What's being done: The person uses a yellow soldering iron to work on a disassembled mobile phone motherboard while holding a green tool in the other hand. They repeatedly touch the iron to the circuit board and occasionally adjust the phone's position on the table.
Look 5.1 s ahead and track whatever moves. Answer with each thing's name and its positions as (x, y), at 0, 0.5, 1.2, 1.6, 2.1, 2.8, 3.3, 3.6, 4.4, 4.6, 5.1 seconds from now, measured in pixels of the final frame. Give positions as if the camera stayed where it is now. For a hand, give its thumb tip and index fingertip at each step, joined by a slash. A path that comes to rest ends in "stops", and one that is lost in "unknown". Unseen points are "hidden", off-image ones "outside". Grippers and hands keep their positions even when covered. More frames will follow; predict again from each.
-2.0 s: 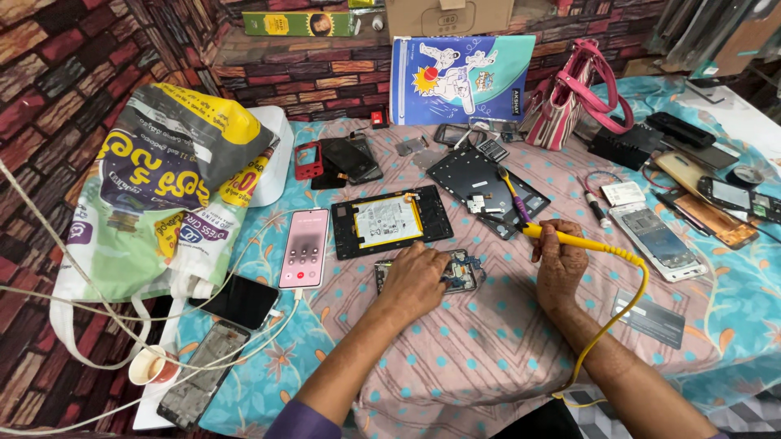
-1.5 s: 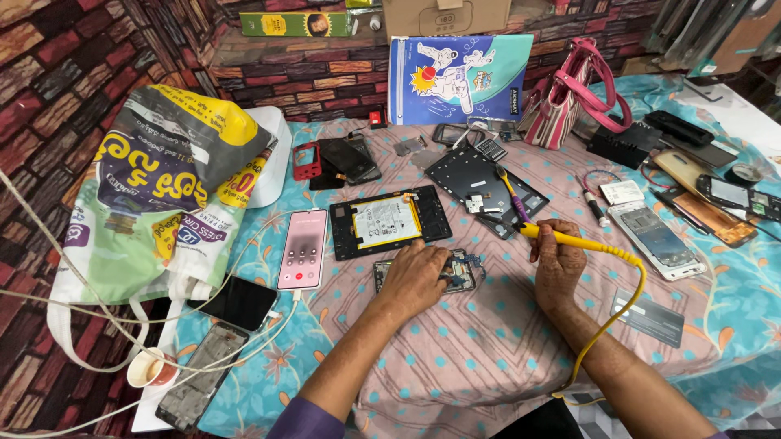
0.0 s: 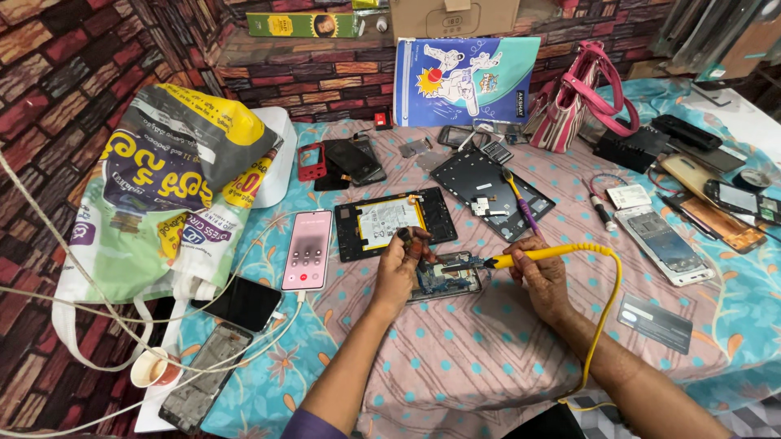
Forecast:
small green-handled tool: (411, 241) (408, 243) (397, 242) (402, 243) (402, 244) (402, 242) stops
left hand: (420, 241)/(428, 237) (419, 245)/(427, 231) (411, 241)/(406, 226) (413, 242)/(411, 230) (415, 243)/(412, 231) (414, 242)/(411, 230) (415, 242)/(411, 229) (415, 242)/(411, 228) (404, 240)/(390, 214) (406, 239)/(392, 220) (407, 243)/(398, 225)

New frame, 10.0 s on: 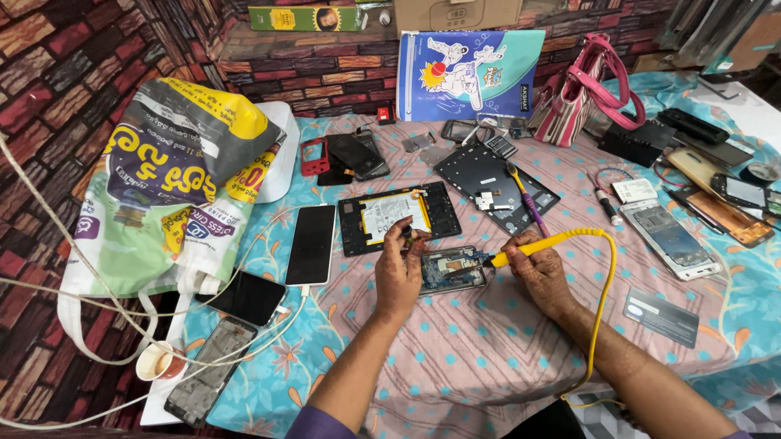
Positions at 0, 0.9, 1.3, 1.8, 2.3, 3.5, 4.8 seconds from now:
small green-handled tool: (408, 238) (408, 238) (408, 238) (409, 237) (320, 207) (274, 232) (272, 230)
left hand: (420, 241)/(409, 218) (420, 240)/(410, 218) (420, 242)/(410, 218) (421, 241)/(409, 218) (344, 227)/(329, 208) (321, 229)/(287, 245) (314, 245)/(282, 246)

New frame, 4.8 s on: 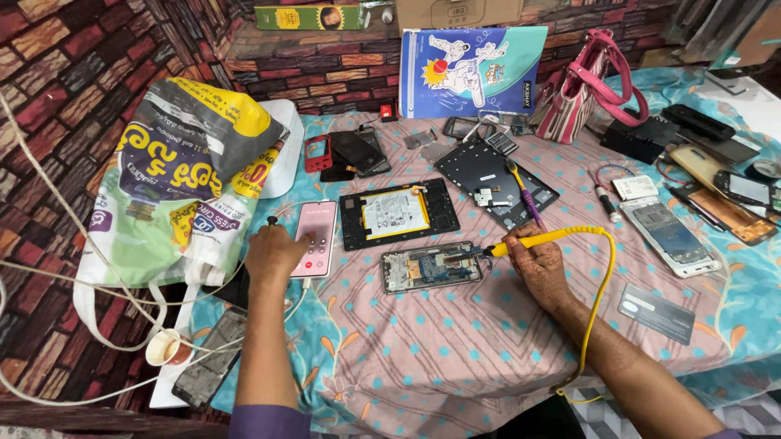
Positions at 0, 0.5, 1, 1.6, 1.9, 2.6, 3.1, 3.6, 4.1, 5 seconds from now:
small green-handled tool: (272, 223) (263, 232) (260, 233) hidden hidden hidden hidden hidden (471, 204) (382, 228)
left hand: (314, 238)/(283, 239) (313, 264)/(275, 247) (314, 262)/(268, 245) (463, 307)/(461, 284) outside/(588, 411) (515, 348)/(519, 310) (541, 363)/(554, 314) (584, 393)/(630, 334) (446, 243)/(475, 205) (398, 237)/(366, 204)

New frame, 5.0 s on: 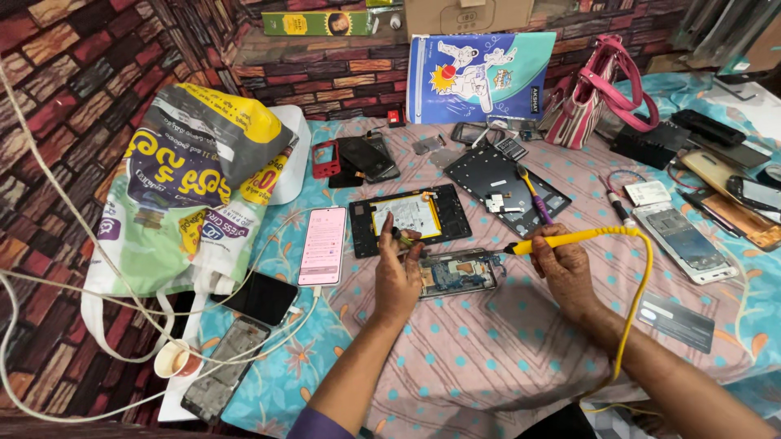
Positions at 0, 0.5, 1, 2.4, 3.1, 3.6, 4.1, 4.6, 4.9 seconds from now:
yellow soldering iron: (537, 244) (523, 232) (519, 239) (512, 245) stops
left hand: (419, 248)/(387, 215) (411, 251)/(382, 218) (423, 251)/(396, 220) (427, 248)/(403, 217) stops
right hand: (538, 239)/(531, 240) (518, 232)/(513, 231) (523, 237)/(519, 235) (508, 241)/(507, 243) stops

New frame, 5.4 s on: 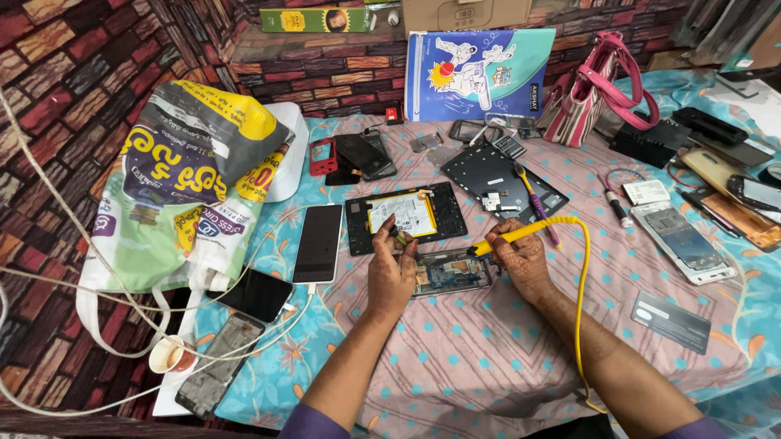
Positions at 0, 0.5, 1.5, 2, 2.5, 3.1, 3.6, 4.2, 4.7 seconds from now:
yellow soldering iron: (497, 241) (502, 237) (512, 233) (512, 231) (513, 231) (518, 228) (517, 224) (510, 221) (503, 234)
left hand: (413, 245)/(390, 217) (407, 244)/(381, 219) (415, 249)/(400, 240) (401, 243)/(385, 234) (405, 239)/(387, 231) (399, 240)/(378, 222) (408, 241)/(387, 223) stops
right hand: (493, 238)/(491, 240) (500, 234)/(498, 235) (511, 228)/(509, 230) (515, 226)/(516, 227) (515, 227)/(516, 225) (522, 220)/(518, 223) (521, 217)/(509, 217) (506, 224)/(503, 215) (501, 231)/(499, 229)

